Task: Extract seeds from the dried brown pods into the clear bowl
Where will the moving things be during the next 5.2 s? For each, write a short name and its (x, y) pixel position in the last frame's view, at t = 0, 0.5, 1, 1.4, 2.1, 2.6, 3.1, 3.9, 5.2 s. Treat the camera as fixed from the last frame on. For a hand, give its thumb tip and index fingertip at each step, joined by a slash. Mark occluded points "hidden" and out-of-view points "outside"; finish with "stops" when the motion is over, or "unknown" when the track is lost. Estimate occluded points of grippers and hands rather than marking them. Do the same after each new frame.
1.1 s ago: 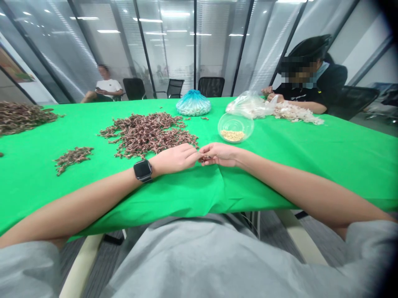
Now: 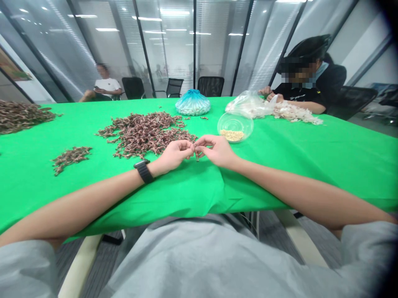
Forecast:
dried brown pod: (196, 151) (197, 152) (197, 152) (197, 153) (198, 154) (203, 157) (196, 148) (197, 151) (196, 154)
left hand: (197, 151)/(194, 154) (197, 151)/(194, 154) (197, 151)/(194, 154) (197, 152)/(194, 155) (195, 155)/(195, 157) (197, 162)/(199, 159) (197, 148)/(194, 152) (197, 151)/(194, 154) (197, 153)/(194, 156)
right hand: (194, 149)/(194, 149) (193, 150)/(196, 148) (194, 150)/(196, 148) (193, 151)/(197, 149) (193, 153)/(197, 151) (200, 161)/(202, 157) (196, 147)/(197, 145) (199, 148)/(195, 149) (199, 152)/(195, 152)

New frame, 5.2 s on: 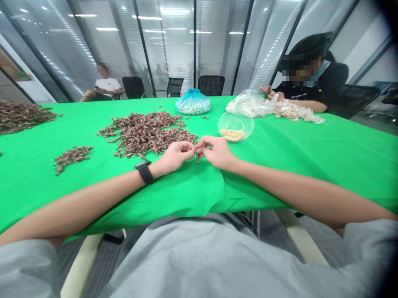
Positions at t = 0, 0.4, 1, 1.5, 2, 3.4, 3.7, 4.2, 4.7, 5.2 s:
dried brown pod: (197, 153) (197, 153) (197, 153) (197, 153) (196, 153) (197, 152) (197, 151) (198, 147) stops
left hand: (197, 153)/(194, 156) (197, 153)/(195, 156) (197, 152)/(195, 154) (197, 152)/(196, 154) (197, 152)/(195, 157) (197, 151)/(196, 156) (196, 151)/(197, 154) (198, 149)/(196, 150) (201, 150)/(202, 153) (201, 150)/(200, 140)
right hand: (200, 151)/(196, 151) (198, 152)/(197, 151) (201, 149)/(196, 151) (201, 149)/(195, 151) (201, 149)/(195, 151) (197, 150)/(197, 148) (195, 150)/(198, 148) (200, 146)/(197, 144) (198, 143)/(196, 140) (199, 146)/(200, 152)

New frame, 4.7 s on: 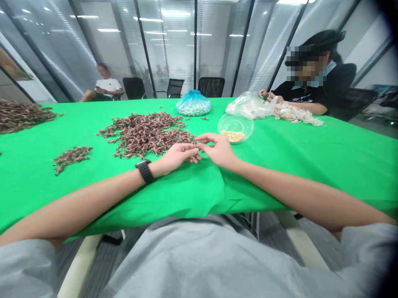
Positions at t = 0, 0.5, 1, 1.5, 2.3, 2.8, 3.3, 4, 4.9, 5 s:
left hand: (201, 151)/(202, 154) (201, 151)/(200, 141) (201, 155)/(203, 143) (200, 155)/(202, 139) (201, 152)/(200, 139) (203, 154)/(203, 143) stops
right hand: (197, 144)/(196, 141) (199, 147)/(200, 153) (197, 154)/(202, 158) (198, 150)/(203, 158) (199, 150)/(202, 154) (198, 155)/(202, 155) (196, 158)/(202, 160) (199, 154)/(202, 158) (200, 154)/(206, 161) (200, 154)/(203, 161)

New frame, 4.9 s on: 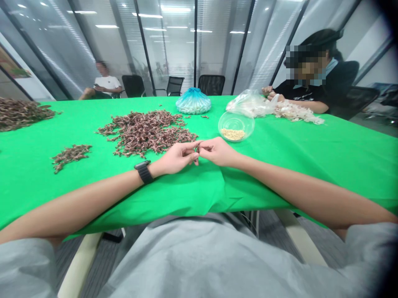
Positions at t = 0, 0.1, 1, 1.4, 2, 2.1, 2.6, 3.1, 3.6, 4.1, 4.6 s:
left hand: (203, 157)/(206, 144) (202, 157)/(206, 143) (202, 153)/(203, 140) (203, 154)/(206, 145) (202, 154)/(205, 144) (202, 155)/(206, 144) (200, 156)/(206, 143) (202, 152)/(203, 140) (203, 151)/(204, 142) (202, 152)/(197, 134) (200, 147)/(197, 150)
right hand: (200, 152)/(206, 159) (200, 152)/(203, 160) (200, 150)/(202, 153) (198, 155)/(203, 156) (200, 151)/(206, 158) (200, 152)/(207, 158) (201, 151)/(204, 158) (201, 149)/(205, 155) (200, 150)/(202, 154) (198, 145)/(194, 142) (201, 143)/(195, 144)

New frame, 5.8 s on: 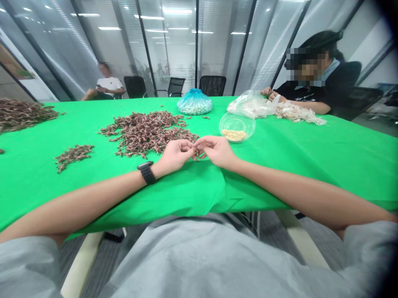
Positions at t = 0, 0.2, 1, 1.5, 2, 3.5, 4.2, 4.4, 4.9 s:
left hand: (199, 151)/(197, 153) (198, 151)/(196, 153) (202, 147)/(197, 160) (202, 149)/(196, 163) (203, 152)/(195, 165) (198, 147)/(200, 154) stops
right hand: (197, 147)/(194, 147) (194, 147)/(194, 146) (197, 141)/(197, 140) (200, 146)/(200, 155) (200, 148)/(203, 158) (198, 143)/(195, 143) stops

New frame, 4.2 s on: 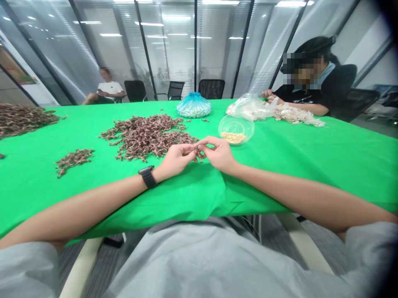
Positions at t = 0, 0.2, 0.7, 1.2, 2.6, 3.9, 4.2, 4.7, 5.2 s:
left hand: (200, 153)/(200, 157) (202, 153)/(201, 158) (203, 153)/(201, 158) (202, 153)/(200, 159) (201, 151)/(201, 148) (113, 129)/(96, 135) (141, 125)/(136, 119) (174, 150)/(172, 137) (171, 146)/(171, 141)

